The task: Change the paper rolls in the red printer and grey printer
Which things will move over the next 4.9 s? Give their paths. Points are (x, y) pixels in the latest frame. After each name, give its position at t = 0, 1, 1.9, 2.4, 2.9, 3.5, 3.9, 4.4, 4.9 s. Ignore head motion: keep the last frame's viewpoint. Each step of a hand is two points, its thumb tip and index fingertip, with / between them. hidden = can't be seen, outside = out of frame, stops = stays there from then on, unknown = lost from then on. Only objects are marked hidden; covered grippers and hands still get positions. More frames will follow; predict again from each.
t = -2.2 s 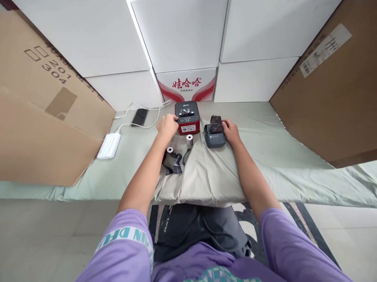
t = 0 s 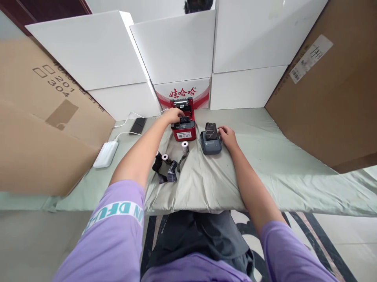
thin black paper roll with wide core: (183, 120) (142, 150) hidden hidden (144, 152) stops
black paper roll with white core: (167, 160) (167, 160) (183, 118) (184, 119) (178, 120) (182, 122) hidden hidden hidden
left hand: (181, 122)/(186, 119) (165, 163)/(171, 157) (178, 120)/(183, 115) (179, 122)/(182, 121) (180, 127)/(180, 122) (177, 110)/(184, 106) (180, 117)/(185, 119) (189, 112)/(183, 119) (208, 141)/(202, 129)

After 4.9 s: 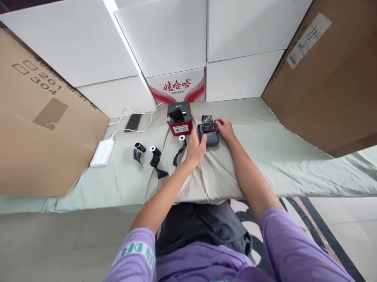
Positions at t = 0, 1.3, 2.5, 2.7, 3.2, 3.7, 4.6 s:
small grey printer: (209, 134) (211, 135) (209, 135) (210, 132) (209, 132) (207, 123) (206, 122)
black paper roll with white core: hidden hidden (209, 126) (208, 124) (191, 124) (167, 125) (170, 144)
left hand: (205, 134)/(198, 123) (198, 135)/(201, 132) (198, 135)/(201, 132) (198, 134)/(201, 131) (198, 134)/(201, 131) (208, 142)/(207, 133) (209, 141)/(206, 133)

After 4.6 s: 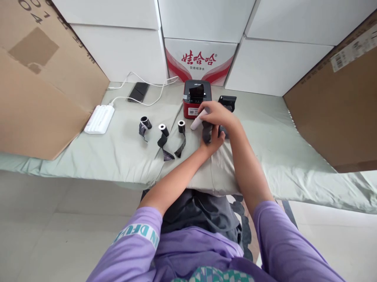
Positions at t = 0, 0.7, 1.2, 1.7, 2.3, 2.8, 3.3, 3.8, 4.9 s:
small grey printer: (227, 110) (230, 121) (227, 121) (227, 121) (227, 121) (227, 121) (225, 122) (225, 121) (225, 126)
white paper roll with dark tail: (199, 120) (220, 110) (223, 110) (216, 114) (219, 114) (231, 104) (225, 112) (223, 114) hidden
left hand: (223, 131)/(221, 122) (219, 131)/(222, 122) (210, 119)/(210, 116) (213, 119)/(210, 113) (215, 118)/(213, 112) (216, 119)/(213, 115) (217, 120)/(216, 117) (218, 120)/(216, 117) (219, 123)/(219, 117)
right hand: (202, 118)/(198, 115) (224, 107)/(224, 101) (224, 109)/(224, 104) (213, 116)/(212, 114) (215, 119)/(214, 115) (226, 110)/(230, 103) (222, 117)/(223, 111) (221, 120)/(218, 112) (226, 118)/(224, 111)

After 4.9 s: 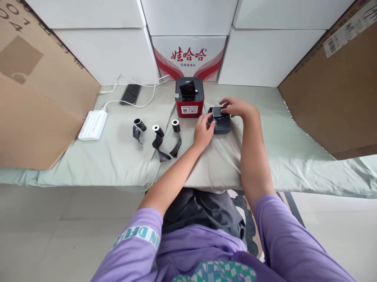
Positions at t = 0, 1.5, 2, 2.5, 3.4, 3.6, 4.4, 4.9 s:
right hand: (221, 113)/(218, 106) (230, 109)/(226, 102) stops

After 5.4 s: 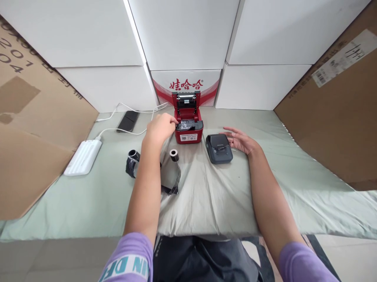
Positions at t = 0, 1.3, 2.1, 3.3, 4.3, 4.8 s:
black paper roll with white core: (187, 124) (187, 124) (187, 124) (186, 121) (128, 147) (135, 167)
left hand: (173, 124)/(178, 125) (174, 124)/(181, 123) (179, 118)/(185, 117) (187, 126)/(190, 126) (134, 151)/(127, 144) (141, 169)/(134, 165)

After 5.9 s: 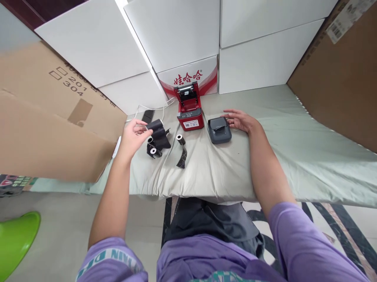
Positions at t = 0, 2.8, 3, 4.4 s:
black paper roll with white core: (153, 127) (189, 114) hidden hidden
left hand: (153, 134)/(148, 128) (190, 87)/(189, 95) unknown

